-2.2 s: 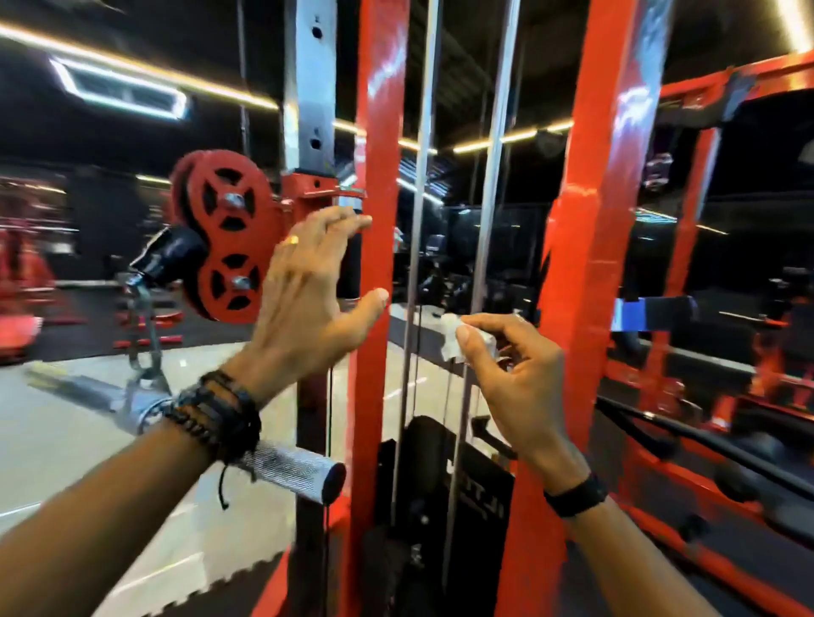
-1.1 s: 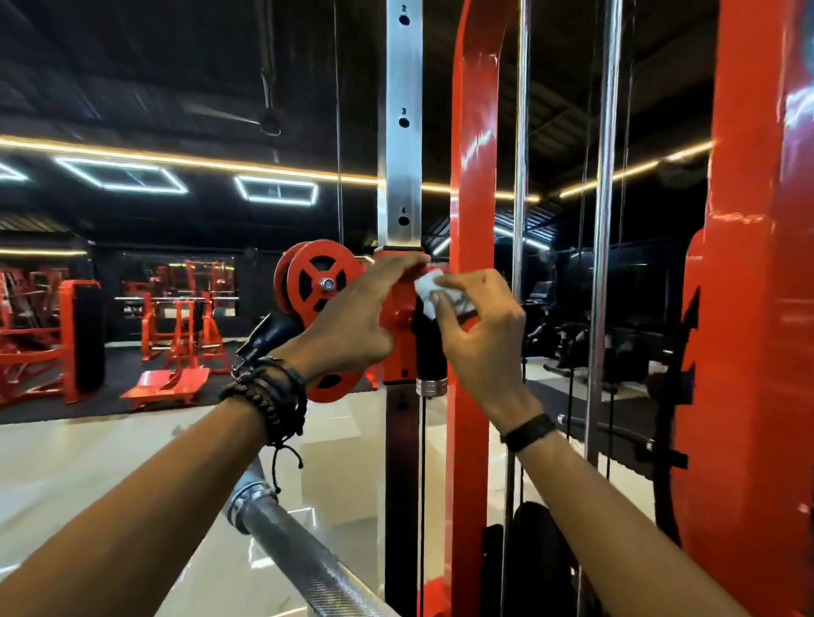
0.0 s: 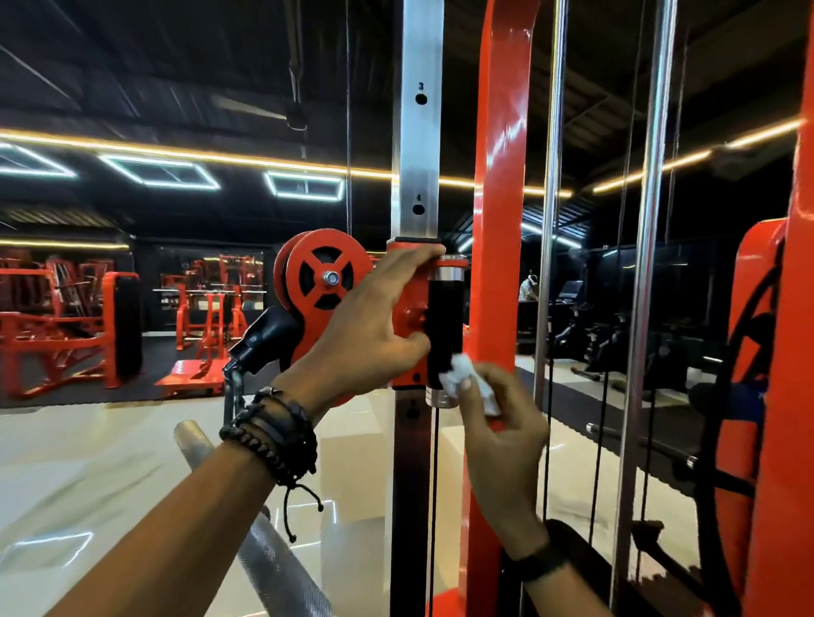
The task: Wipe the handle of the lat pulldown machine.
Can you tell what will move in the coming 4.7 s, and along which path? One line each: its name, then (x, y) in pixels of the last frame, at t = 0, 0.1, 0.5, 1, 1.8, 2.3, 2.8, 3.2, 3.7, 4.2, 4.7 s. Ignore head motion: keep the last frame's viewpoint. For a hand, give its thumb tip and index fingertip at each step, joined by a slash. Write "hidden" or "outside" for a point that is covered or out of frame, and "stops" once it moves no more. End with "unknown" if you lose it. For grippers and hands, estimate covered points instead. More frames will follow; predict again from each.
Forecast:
crumpled white wipe: (464, 380) (468, 356) (468, 360) (467, 359) (466, 357) (444, 374) (409, 387) (450, 371) (469, 353) (468, 323) (472, 291)
left hand: (431, 333)/(443, 249) (435, 329)/(443, 250) (441, 332)/(444, 251) (435, 331)/(443, 251) (402, 321)/(436, 248) (386, 317)/(429, 249) (401, 304)/(435, 248) (395, 307)/(432, 247) stops
right hand: (463, 371)/(464, 358) (465, 352)/(466, 342) (462, 366)/(461, 345) (450, 361)/(442, 350) (458, 362)/(449, 350) (435, 380)/(443, 376) (425, 357)/(426, 371) (456, 370)/(456, 362) (454, 351)/(453, 340) (450, 322)/(445, 311) (454, 299)/(450, 286)

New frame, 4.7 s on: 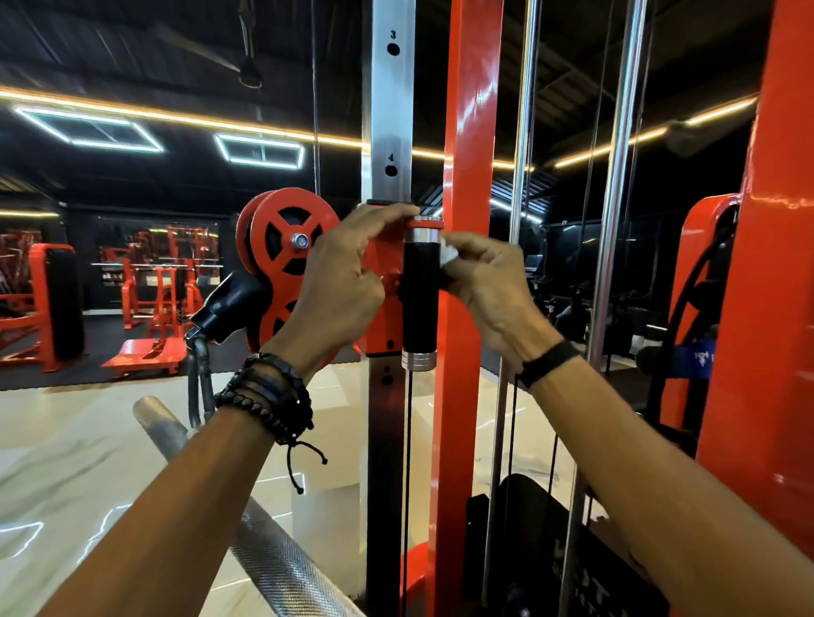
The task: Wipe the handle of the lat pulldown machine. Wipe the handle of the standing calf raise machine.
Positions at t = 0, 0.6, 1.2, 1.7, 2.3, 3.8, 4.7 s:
crumpled white wipe: (448, 254) (445, 286) (467, 381) outside hidden hidden hidden
left hand: (371, 273)/(408, 208) (378, 275)/(410, 207) (421, 321)/(436, 220) outside unknown
right hand: (430, 263)/(426, 250) (440, 298)/(444, 280) (478, 381)/(475, 369) outside unknown

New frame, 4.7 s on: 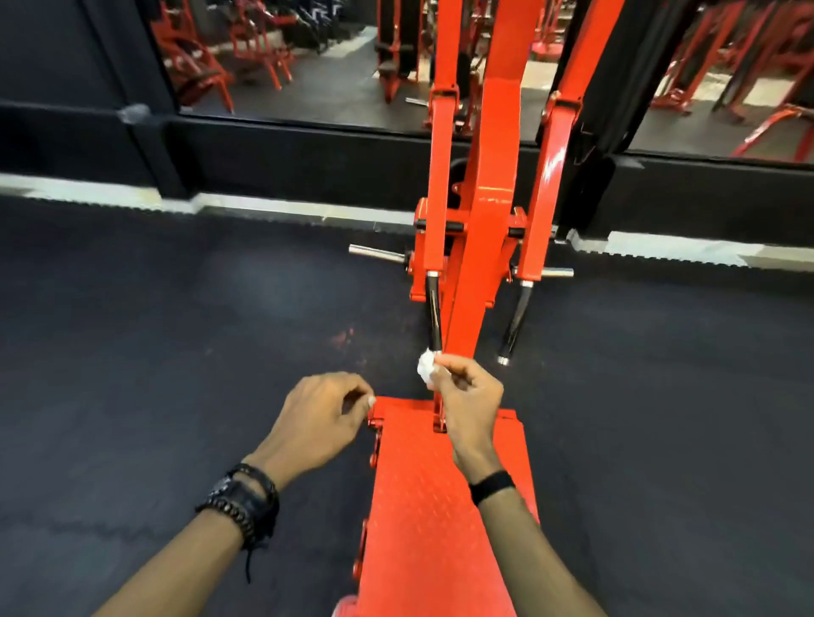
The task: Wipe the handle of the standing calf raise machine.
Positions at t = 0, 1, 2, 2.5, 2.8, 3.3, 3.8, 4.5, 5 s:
crumpled white wipe: (429, 368) (408, 294) (436, 295) (434, 295) (440, 333) (445, 345) (447, 307) (449, 326) (432, 292)
left hand: (365, 389)/(366, 393) (361, 260)/(378, 261) (419, 265)/(437, 253) (422, 267)/(438, 253) (420, 267)/(438, 253) (421, 267)/(437, 252) (428, 268)/(444, 253) stops
right hand: (433, 371)/(429, 363) (411, 300)/(410, 289) (434, 300)/(437, 294) (432, 297)/(436, 295) (438, 331)/(440, 329) (446, 343)/(443, 343) (449, 312)/(451, 311) (449, 328)/(451, 328) (434, 301)/(437, 298)

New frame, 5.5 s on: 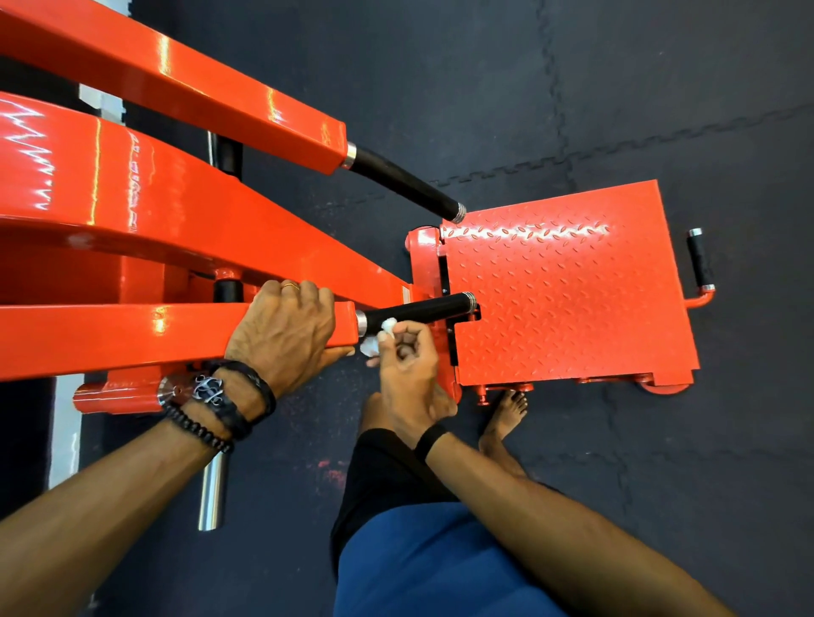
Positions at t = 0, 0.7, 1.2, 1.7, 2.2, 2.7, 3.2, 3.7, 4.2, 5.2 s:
crumpled white wipe: (378, 338) (373, 293) (418, 295) (457, 296) (410, 335) (384, 338) (394, 309) (445, 322) (458, 291) (400, 316)
right hand: (385, 335)/(392, 331) (376, 301)/(372, 310) (374, 298)/(381, 308) (459, 297)/(458, 297) (412, 335)/(421, 328) (388, 342)/(394, 328) (392, 341)/(394, 318) (445, 326)/(454, 319) (458, 294)/(451, 290) (402, 314)/(399, 308)

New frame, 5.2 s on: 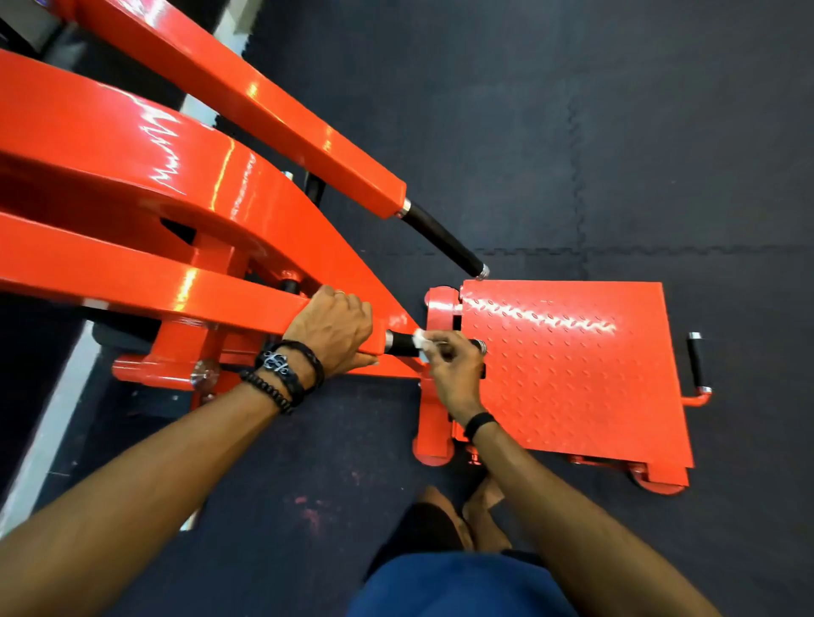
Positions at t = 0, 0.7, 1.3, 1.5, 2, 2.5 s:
crumpled white wipe: (422, 342) (583, 404) outside outside outside (761, 346)
left hand: (377, 362)/(353, 322) (478, 370)/(430, 325) outside outside outside (750, 390)/(685, 389)
right hand: (423, 341)/(423, 335) (596, 405)/(605, 404) outside outside outside (760, 344)/(754, 342)

